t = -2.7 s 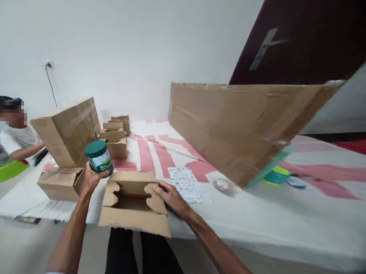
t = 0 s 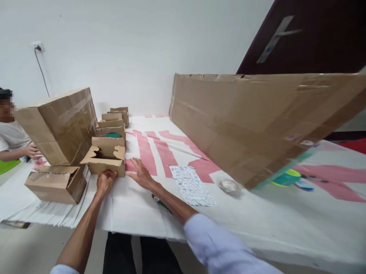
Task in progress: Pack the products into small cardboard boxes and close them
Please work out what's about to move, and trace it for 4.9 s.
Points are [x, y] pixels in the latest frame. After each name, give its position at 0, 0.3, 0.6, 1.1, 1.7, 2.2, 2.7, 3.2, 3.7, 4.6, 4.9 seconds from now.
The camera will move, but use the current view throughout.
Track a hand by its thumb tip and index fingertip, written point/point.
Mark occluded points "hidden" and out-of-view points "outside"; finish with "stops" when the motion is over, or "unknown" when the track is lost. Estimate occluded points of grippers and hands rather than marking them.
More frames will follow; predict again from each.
small open cardboard box: [106, 159] [107, 155] [108, 152] [110, 147] [107, 152] stops
small taped cardboard box with torn top: [56, 184] [56, 184] [56, 184] [56, 184] [56, 184] [56, 184] [71, 189] [107, 200] [118, 206] [129, 212] [129, 212]
green utility knife: [162, 203] [167, 203] [168, 203] [168, 203] [166, 204] [165, 204] [165, 203] [165, 204] [165, 204] [170, 209] [170, 210]
right hand: [126, 173]/[128, 158] [167, 204]/[163, 197] [170, 207]/[166, 200] [171, 207]/[167, 200] [168, 207]/[166, 201] [166, 208]/[165, 205] [167, 207]/[166, 203] [167, 207]/[165, 202] [167, 208]/[165, 203] [169, 213]/[168, 206] [169, 213]/[169, 206]

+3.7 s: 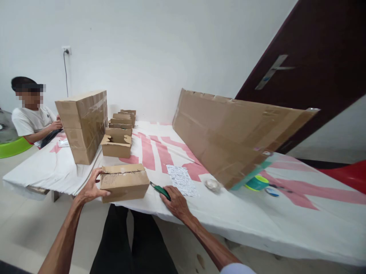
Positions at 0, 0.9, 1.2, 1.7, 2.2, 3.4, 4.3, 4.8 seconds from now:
small taped cardboard box with torn top: [124, 183] [133, 186] [133, 187] [128, 187] [127, 186] [127, 189] [126, 185] [125, 184]
green utility knife: [161, 190] [164, 194] [164, 195] [163, 195] [165, 194] [125, 171] [135, 163] [155, 161]
left hand: [109, 193]/[106, 173] [121, 207]/[115, 176] [119, 205]/[114, 176] [113, 202]/[110, 179] [113, 190]/[111, 181] [114, 193]/[110, 176] [114, 189]/[110, 174] [113, 188]/[109, 171]
right hand: [162, 194]/[161, 190] [163, 196]/[163, 192] [163, 197]/[163, 192] [164, 189]/[165, 185] [167, 198]/[167, 196] [126, 171]/[126, 174] [132, 164]/[138, 165] [154, 163]/[150, 164]

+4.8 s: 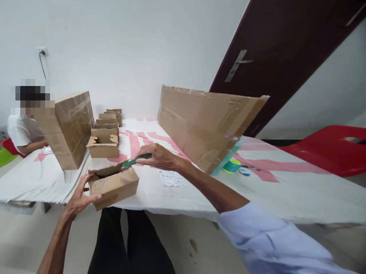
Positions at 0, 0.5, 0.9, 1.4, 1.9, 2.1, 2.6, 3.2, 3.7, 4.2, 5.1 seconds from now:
small taped cardboard box with torn top: [113, 186] [113, 186] [112, 185] [112, 184] [112, 187] [112, 187] [110, 183] [110, 183] [111, 186] [116, 190] [121, 191]
green utility knife: [136, 160] [156, 160] [145, 185] [150, 189] [158, 195] stops
left hand: [100, 193]/[95, 175] [99, 191]/[94, 174] [97, 190]/[93, 171] [98, 195]/[92, 171] [99, 197]/[93, 171] [98, 197]/[93, 172] [96, 194]/[92, 173] [96, 194]/[91, 172] [97, 195]/[93, 172] [95, 201]/[96, 177] [102, 210]/[101, 178]
right hand: [136, 162]/[133, 164] [157, 162]/[154, 161] [148, 181]/[145, 179] [124, 180]/[121, 168] [135, 189]/[130, 191] [136, 190]/[129, 189] [132, 185]/[129, 179] [131, 185]/[128, 179] [134, 186]/[129, 179] [150, 193]/[136, 184] [136, 190]/[131, 176]

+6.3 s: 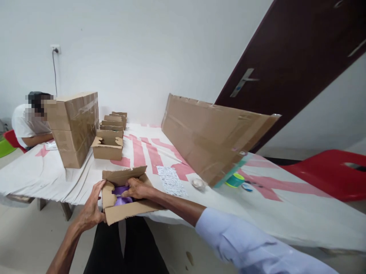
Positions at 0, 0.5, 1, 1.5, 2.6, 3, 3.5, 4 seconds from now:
purple soft packet: [122, 196] [125, 197] [130, 189] [138, 172] [141, 162] [137, 165] [124, 156] [121, 166]
left hand: [110, 214]/[106, 181] [108, 213]/[107, 181] [110, 206]/[105, 174] [107, 202]/[103, 171] [114, 174]/[97, 143] [108, 168]/[108, 154] [110, 160]/[100, 147] [110, 167]/[102, 157]
right hand: [123, 196]/[126, 189] [130, 188]/[123, 187] [134, 176]/[126, 177] [142, 155]/[132, 157] [139, 159]/[134, 145] [126, 166]/[127, 151] [126, 155]/[124, 148] [123, 161]/[120, 158]

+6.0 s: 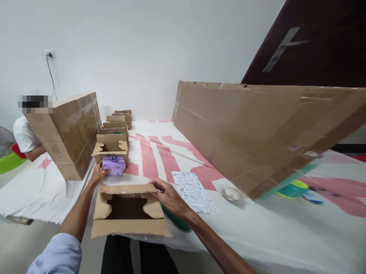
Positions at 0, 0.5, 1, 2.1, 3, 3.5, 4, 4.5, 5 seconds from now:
small taped cardboard box with torn top: [129, 211] [128, 209] [110, 186] [110, 170] [112, 155] [112, 149] [111, 144] [107, 149] [107, 149]
green utility knife: [176, 220] [176, 220] [176, 220] [167, 209] [168, 208] [168, 207] [170, 204] [169, 205] [167, 201]
purple soft packet: [113, 165] [106, 170] [106, 170] hidden hidden hidden hidden hidden hidden
left hand: [112, 171]/[108, 163] [103, 178]/[99, 172] [97, 214]/[94, 210] [118, 178]/[116, 187] [119, 162]/[117, 170] unknown
right hand: [147, 188]/[149, 191] [144, 185]/[145, 187] [128, 164]/[128, 166] [170, 217]/[165, 206] [171, 217]/[166, 205] [173, 218]/[167, 206] [173, 216]/[167, 203] [171, 214]/[166, 203] [172, 208]/[171, 197]

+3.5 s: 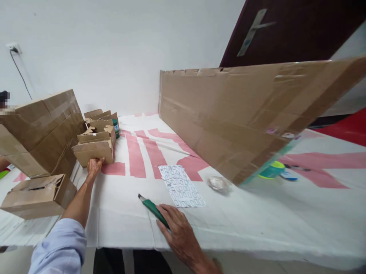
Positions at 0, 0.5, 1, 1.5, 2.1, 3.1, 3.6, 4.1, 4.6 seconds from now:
green utility knife: [154, 210] [158, 206] [160, 216] [158, 215] [151, 210] [146, 217] [148, 223] stops
small taped cardboard box: [39, 196] [39, 196] [39, 196] [39, 196] [39, 196] [39, 196] [39, 196] [68, 203] [95, 211]
right hand: [161, 220]/[154, 207] [161, 218]/[154, 205] [159, 215]/[153, 205] [160, 208]/[158, 197] [157, 202]/[155, 194] [161, 203]/[159, 202] [159, 216]/[158, 207] [160, 213]/[158, 206] [159, 211]/[157, 205]

